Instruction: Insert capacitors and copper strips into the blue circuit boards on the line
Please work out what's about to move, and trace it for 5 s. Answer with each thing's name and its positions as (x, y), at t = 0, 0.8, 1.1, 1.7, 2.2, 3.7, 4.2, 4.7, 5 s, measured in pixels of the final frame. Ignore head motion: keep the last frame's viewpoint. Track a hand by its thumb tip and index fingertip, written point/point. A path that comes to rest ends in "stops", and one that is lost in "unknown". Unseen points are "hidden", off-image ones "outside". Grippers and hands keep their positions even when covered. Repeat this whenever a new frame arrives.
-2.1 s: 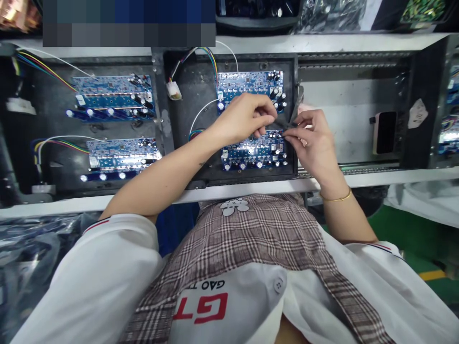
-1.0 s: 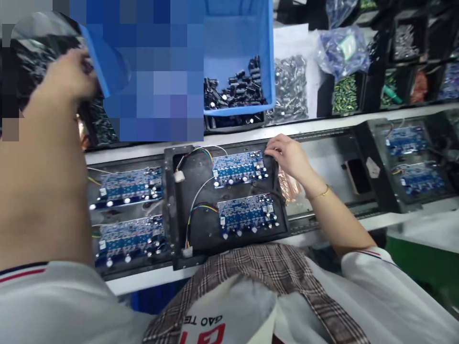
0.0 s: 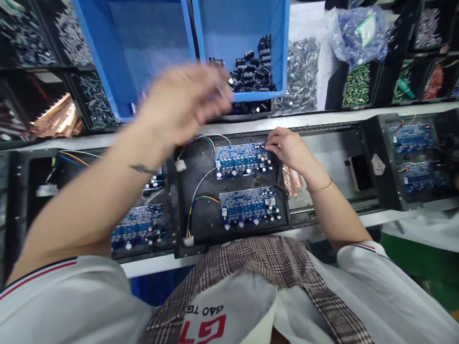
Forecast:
bunch of copper strips: hidden hidden hidden hidden hidden hidden hidden (152, 149) (213, 193)
left hand: (231, 93)/(235, 97) (267, 140)/(266, 143) (267, 138)/(264, 139) (261, 136)/(262, 133) (262, 139)/(263, 134) unknown
right hand: (266, 144)/(264, 149) (265, 147)/(263, 143) (273, 144)/(268, 140) (268, 148)/(268, 149) (269, 149)/(267, 152) (282, 200)/(280, 195) (281, 200)/(278, 192) (280, 197)/(273, 185) (279, 200)/(267, 188)

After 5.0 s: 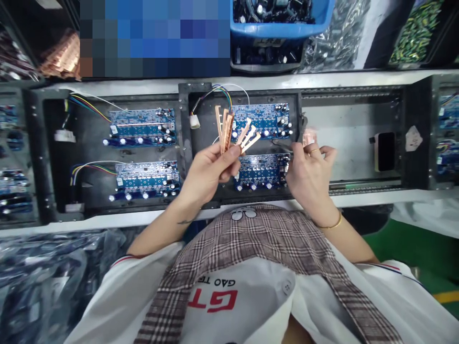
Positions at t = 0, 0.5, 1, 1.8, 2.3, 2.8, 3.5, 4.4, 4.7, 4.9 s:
bunch of copper strips: (232, 137) (237, 149) (236, 137) (214, 130) (239, 136) (220, 127) (212, 142) (227, 156) (225, 161) (229, 163)
left hand: (245, 146)/(240, 157) (254, 159)/(251, 164) (254, 151)/(250, 159) (227, 139)/(220, 149) (249, 147)/(243, 158) (231, 141)/(224, 150) (227, 151)/(218, 152) (228, 167)/(229, 171) (231, 172)/(226, 176) (242, 173)/(233, 178)
right hand: (296, 163)/(285, 150) (279, 161)/(278, 152) (264, 156)/(245, 159) (268, 113)/(255, 120) (268, 146)/(256, 151) (288, 121)/(269, 123) (272, 126)/(257, 130) (258, 169)/(246, 169) (258, 168)/(250, 170) (254, 175)/(246, 162)

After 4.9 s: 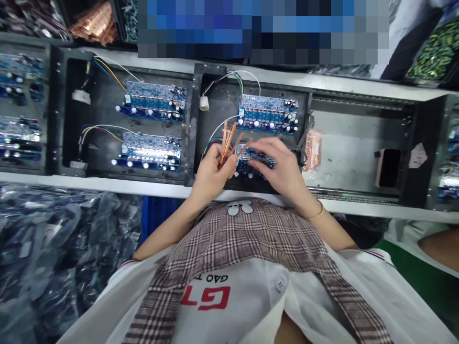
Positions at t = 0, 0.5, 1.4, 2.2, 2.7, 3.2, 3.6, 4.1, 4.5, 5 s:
black tray with two blue circuit boards: (251, 134) (251, 134) (260, 145) (135, 130) (122, 121) (109, 113) stops
black tray with two blue circuit boards: (439, 155) (439, 155) (439, 155) (439, 155) (439, 155) outside (335, 146) (253, 135) stops
black tray with two blue circuit boards: (125, 118) (125, 118) (125, 118) outside outside stops
bunch of copper strips: (229, 143) (227, 140) (194, 136) (10, 120) (118, 127) (220, 134) (298, 139) (236, 119) (231, 111) (246, 113)
left hand: (240, 155)/(230, 159) (237, 151)/(237, 146) (196, 151)/(190, 146) (46, 131)/(34, 132) unknown
right hand: (251, 160)/(245, 146) (276, 175)/(265, 171) unknown

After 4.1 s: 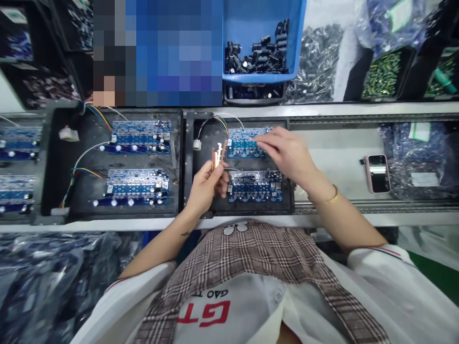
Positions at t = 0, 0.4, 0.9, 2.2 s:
bunch of copper strips: (219, 157) (214, 150) (224, 153) (222, 181)
left hand: (225, 166)/(225, 168) (220, 158)/(217, 162) (227, 156)/(229, 163) (228, 178)/(227, 181)
right hand: (259, 145)/(252, 143) (244, 136)/(236, 141) (241, 144)/(235, 146) (245, 185)/(233, 187)

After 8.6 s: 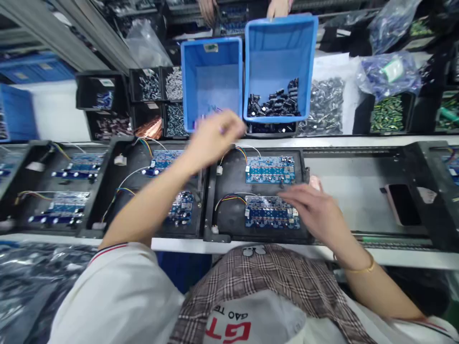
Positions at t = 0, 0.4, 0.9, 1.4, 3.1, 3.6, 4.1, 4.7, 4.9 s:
handful of black capacitors: hidden hidden hidden hidden hidden hidden (271, 102) (273, 200) (279, 201)
right hand: (287, 201)/(278, 198) (308, 209)/(303, 206) (303, 201)/(298, 201) (301, 202)/(296, 202) (315, 216)/(308, 210) (304, 207)/(302, 206) (300, 204)/(297, 205) (302, 201)/(298, 188) (297, 180)/(288, 177)

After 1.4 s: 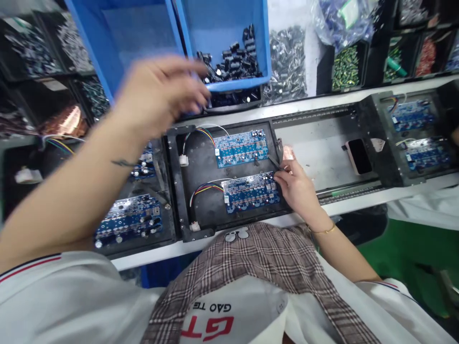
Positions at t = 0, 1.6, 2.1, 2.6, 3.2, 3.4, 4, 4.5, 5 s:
handful of black capacitors: hidden hidden hidden (222, 58) (249, 182) (254, 181) stops
left hand: (221, 110)/(221, 96) (262, 73)/(250, 60) unknown
right hand: (277, 177)/(273, 177) (292, 188)/(284, 184) (281, 181)/(279, 181) (277, 179)/(274, 181) (278, 176)/(271, 164) (269, 155)/(260, 153) (266, 143)/(258, 146) (264, 146)/(255, 149) (267, 153)/(262, 154)

